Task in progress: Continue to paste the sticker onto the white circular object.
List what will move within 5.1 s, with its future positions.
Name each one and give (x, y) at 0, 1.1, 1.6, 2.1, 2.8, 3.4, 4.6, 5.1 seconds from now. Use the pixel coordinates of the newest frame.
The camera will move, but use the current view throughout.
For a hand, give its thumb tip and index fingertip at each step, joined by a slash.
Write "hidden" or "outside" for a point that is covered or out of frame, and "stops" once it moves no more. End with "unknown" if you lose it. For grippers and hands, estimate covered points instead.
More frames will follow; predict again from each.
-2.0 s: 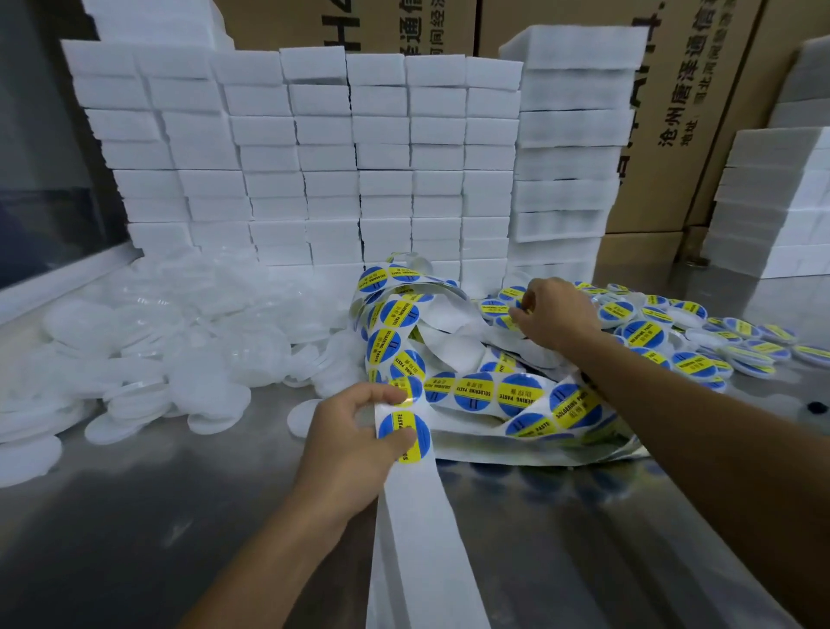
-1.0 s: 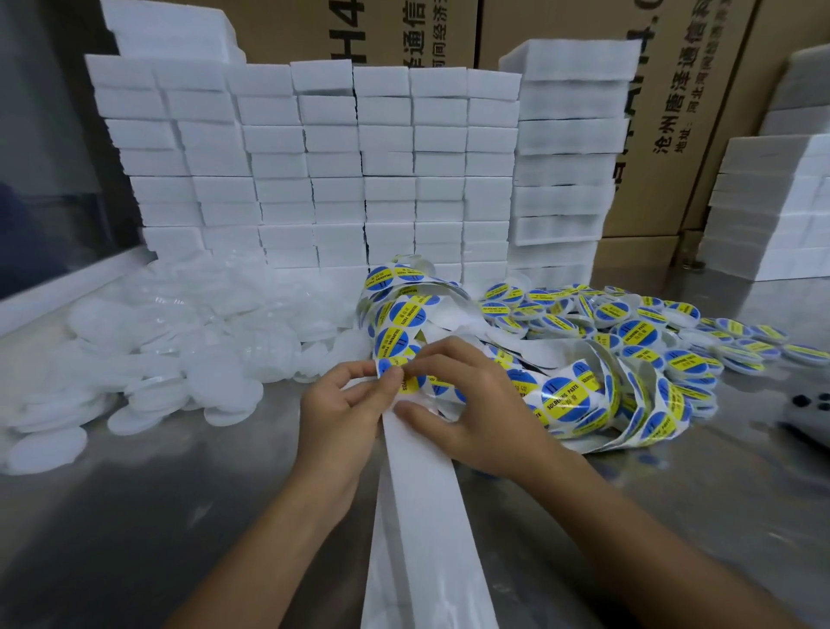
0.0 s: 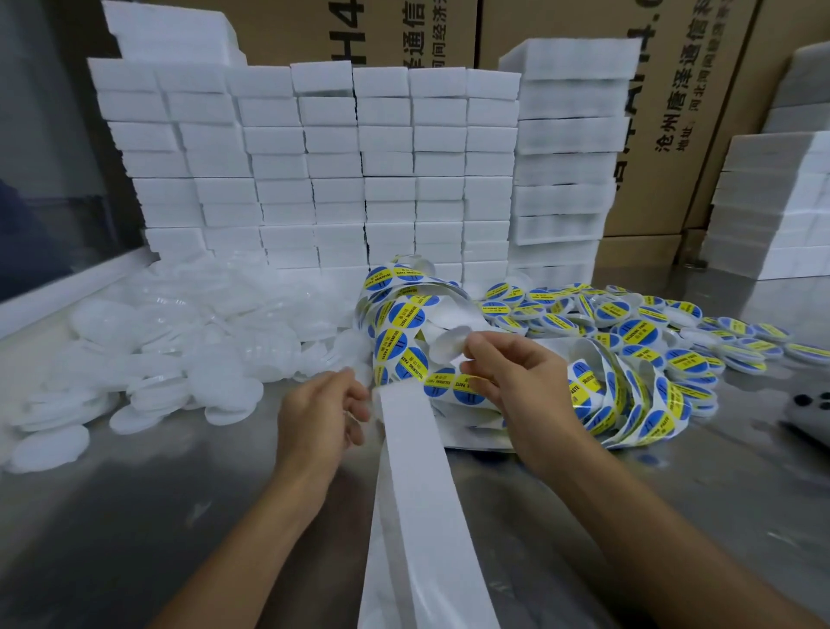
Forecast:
white plastic disc: hidden (405, 354) (385, 376) (387, 366) (404, 367) (407, 368) (441, 388) (413, 394)
round blue and yellow sticker: (449, 345) (419, 321) (442, 341) (439, 333) (409, 365) (411, 367) (442, 389) (413, 394)
left hand: (351, 377)/(362, 398) (401, 371)/(408, 371) (353, 370)/(362, 359) (369, 374)/(367, 363) (388, 371)/(386, 360) (393, 371)/(388, 360) (438, 409)/(429, 404) (404, 366)/(403, 380)
right hand: (469, 338)/(466, 341) (424, 367)/(438, 321) (460, 349)/(469, 321) (455, 343)/(456, 343) (430, 366)/(433, 354) (433, 367)/(434, 357) (442, 347)/(456, 386) (421, 364)/(449, 382)

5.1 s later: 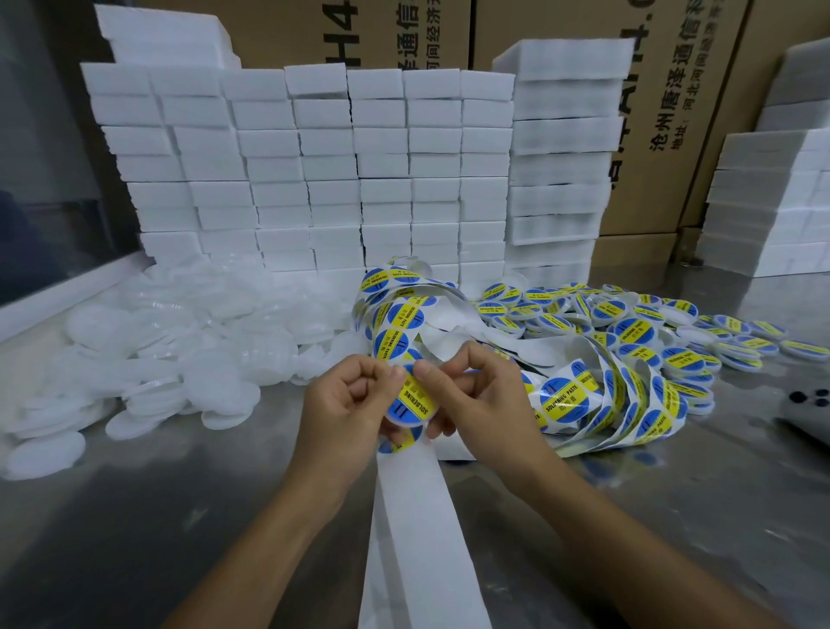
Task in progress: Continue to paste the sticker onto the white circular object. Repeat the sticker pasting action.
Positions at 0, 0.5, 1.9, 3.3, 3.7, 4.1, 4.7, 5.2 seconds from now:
long backing strip of blue and yellow stickers: (407, 447) (407, 447) (401, 377) (403, 386) (399, 401) (411, 426) stops
white plastic disc: (410, 396) (419, 371) (540, 294) hidden hidden hidden hidden hidden
round blue and yellow sticker: (410, 396) (419, 371) (540, 294) hidden hidden hidden hidden hidden
round blue and yellow sticker: (398, 438) (398, 438) (402, 408) (425, 367) (394, 356) (402, 368) (412, 371) (414, 359)
left hand: (400, 368)/(400, 382) (397, 380)/(393, 356) (386, 404)/(384, 399) (387, 405)/(380, 381) (398, 420)/(364, 420) (354, 401)/(337, 371) (370, 412)/(342, 418) (372, 416)/(339, 423)
right hand: (418, 366)/(446, 384) (424, 374)/(433, 344) (543, 279)/(554, 288) (439, 360)/(438, 367) (414, 374)/(406, 364) (415, 377)/(412, 360) (418, 371)/(422, 354) (420, 368)/(422, 361)

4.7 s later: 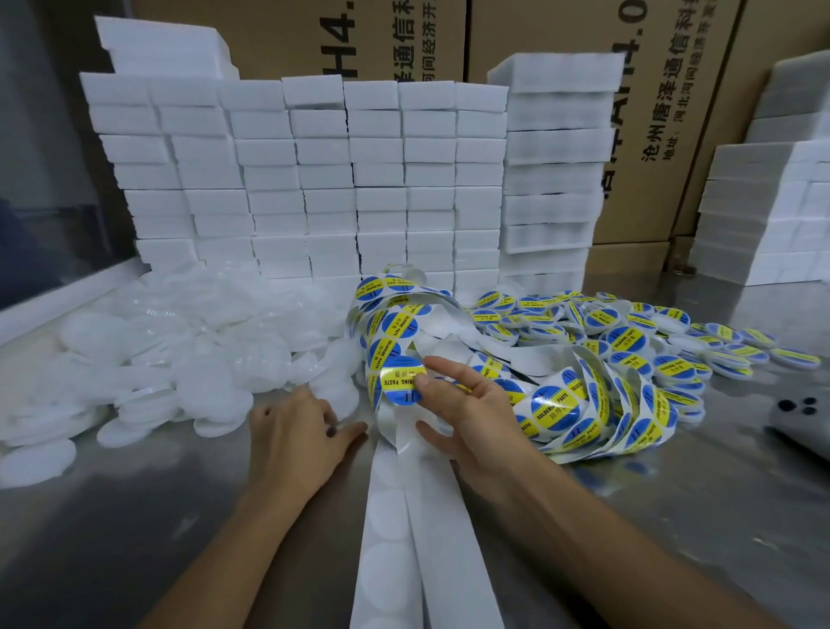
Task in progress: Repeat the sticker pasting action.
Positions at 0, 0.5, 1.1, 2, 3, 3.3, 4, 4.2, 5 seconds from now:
white plastic disc: hidden (341, 417) (386, 407) (388, 382) (396, 381) (408, 387) (403, 371) (409, 378) (392, 392)
round blue and yellow sticker: (402, 380) (405, 368) (433, 326) (411, 368) (400, 379) (409, 387) (404, 370) (409, 378) (393, 392)
left hand: (363, 419)/(335, 426) (364, 424)/(332, 431) (403, 405)/(391, 384) (373, 390)/(367, 379) (385, 389)/(372, 377) (398, 402)/(384, 384) (386, 392)/(386, 363) (389, 397)/(391, 364) (380, 377)/(386, 368)
right hand: (410, 379)/(414, 363) (412, 377)/(414, 369) (393, 394)/(430, 331) (428, 365)/(423, 355) (417, 375)/(416, 365) (417, 378)/(419, 379) (398, 385)/(412, 359) (433, 360)/(422, 378) (398, 394)/(409, 379)

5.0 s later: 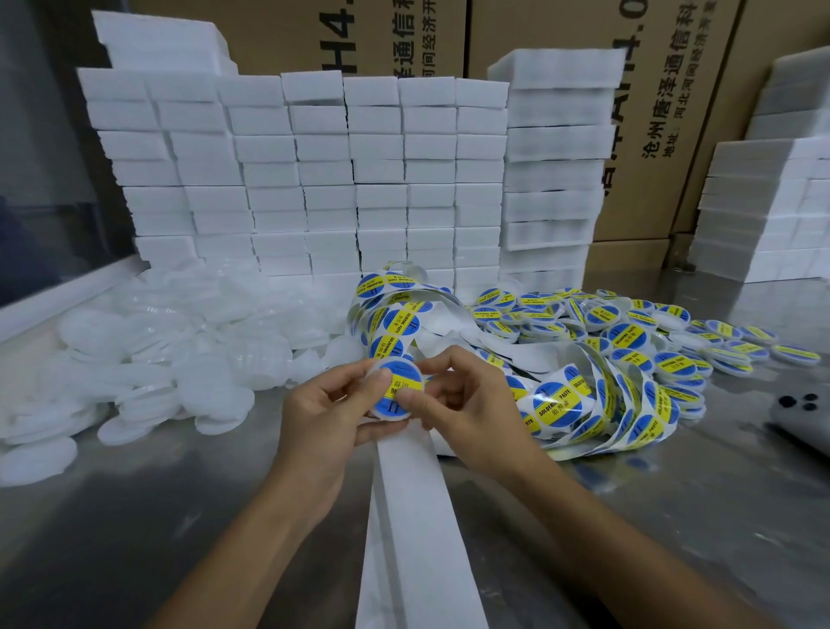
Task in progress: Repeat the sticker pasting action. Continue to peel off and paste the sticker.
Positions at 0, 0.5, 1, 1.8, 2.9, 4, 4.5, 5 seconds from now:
long backing strip of blue and yellow stickers: (405, 438) (405, 438) (405, 438) (401, 407) (406, 387) (395, 401) (446, 438) (416, 413)
white plastic disc: (394, 389) (409, 398) (408, 396) (527, 303) hidden hidden hidden hidden
round blue and yellow sticker: (396, 389) (409, 398) (408, 396) (527, 303) hidden hidden hidden hidden
left hand: (383, 374)/(389, 364) (395, 383)/(398, 374) (390, 378)/(391, 372) (412, 415)/(378, 419) (391, 403)/(396, 355) (350, 381)/(374, 364) (460, 432)/(440, 433) (420, 432)/(433, 419)
right hand: (401, 391)/(412, 376) (413, 373)/(421, 379) (404, 398)/(408, 363) (502, 298)/(517, 295) (432, 351)/(412, 358) (468, 390)/(445, 395) (486, 382)/(476, 398) (480, 347)/(472, 333)

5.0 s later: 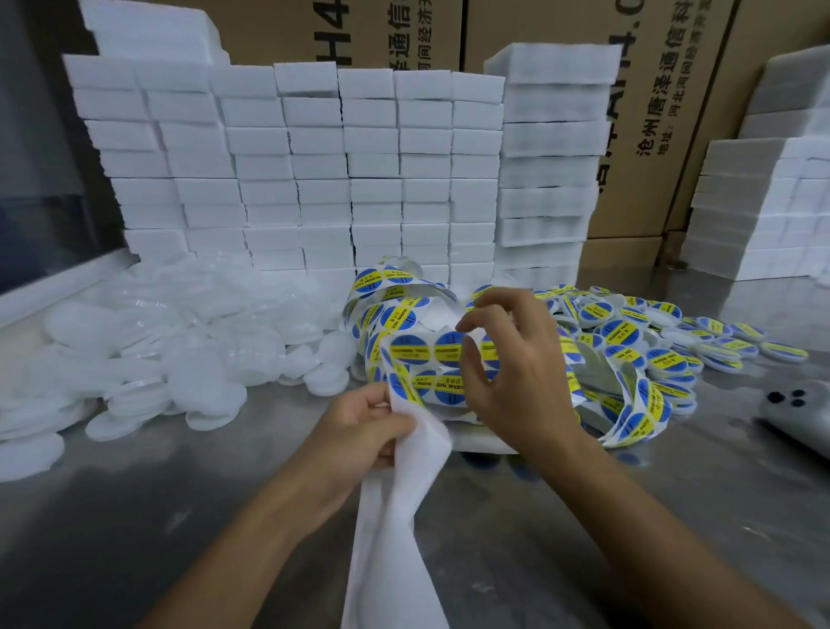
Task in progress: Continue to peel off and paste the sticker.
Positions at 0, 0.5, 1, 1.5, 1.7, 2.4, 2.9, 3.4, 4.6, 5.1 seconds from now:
long backing strip of blue and yellow stickers: (410, 409) (407, 395) (413, 387) (396, 404) (415, 433) stops
white plastic disc: (327, 380) (327, 380) (327, 380) (327, 380) (327, 380) (327, 380) (327, 380) (324, 386) (403, 374) (404, 367)
round blue and yellow sticker: hidden hidden (436, 348) (380, 370) (386, 373) (391, 376) (395, 368) (393, 366) (423, 334) (426, 333)
left hand: (414, 427)/(427, 414) (400, 410)/(417, 381) (400, 431)/(412, 384) (397, 421)/(371, 404) (361, 400)/(354, 396) (348, 406)/(333, 361) (345, 405)/(336, 385) (350, 401)/(346, 367) (387, 397)/(401, 362) (387, 377)/(380, 366)
right hand: (475, 343)/(466, 328) (411, 386)/(407, 367) (447, 356)/(442, 364) (402, 383)/(398, 370) (408, 380)/(402, 370) (405, 380)/(405, 365) (410, 374)/(410, 371) (406, 373)/(410, 371) (408, 378)/(426, 336) (419, 366)/(431, 338)

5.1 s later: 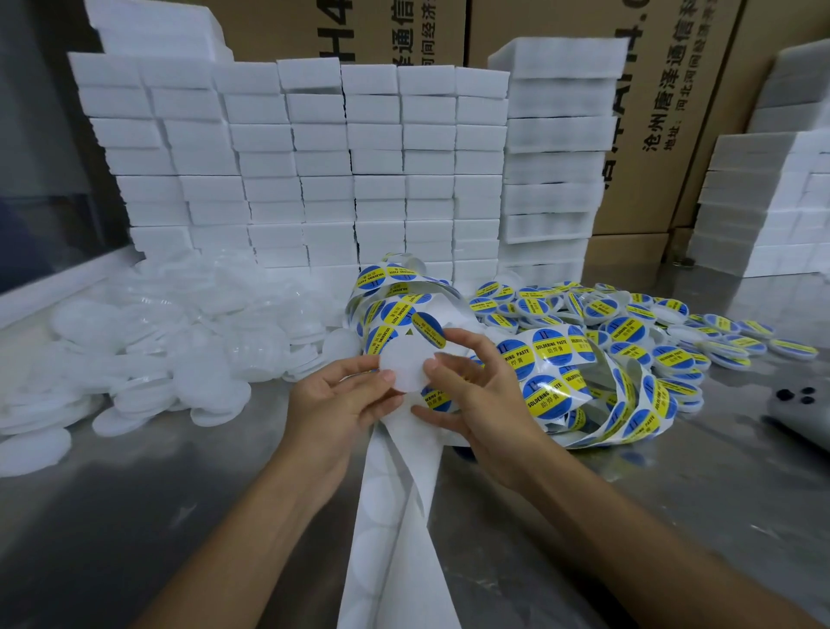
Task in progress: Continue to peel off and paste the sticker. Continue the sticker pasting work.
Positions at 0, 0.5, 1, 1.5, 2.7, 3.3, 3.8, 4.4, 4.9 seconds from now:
white plastic disc: (407, 363) (399, 365) (403, 366) (405, 367) (419, 366) (430, 370) (410, 374) (431, 387) (420, 371)
round blue and yellow sticker: (429, 329) (415, 353) (408, 363) (409, 365) (419, 365) (432, 366) (412, 374) (432, 387) (419, 371)
left hand: (390, 373)/(383, 362) (385, 373)/(378, 363) (389, 374)/(383, 364) (392, 377)/(384, 364) (414, 386)/(397, 369) (431, 394)/(417, 390) (391, 368)/(396, 363) (406, 397)/(418, 360) (398, 376)/(396, 368)
right hand: (422, 362)/(434, 334) (432, 354)/(429, 348) (427, 359)/(425, 352) (427, 361)/(426, 354) (429, 357)/(436, 343) (421, 358)/(433, 364) (402, 391)/(414, 352) (412, 378)/(437, 365) (431, 366)/(421, 344)

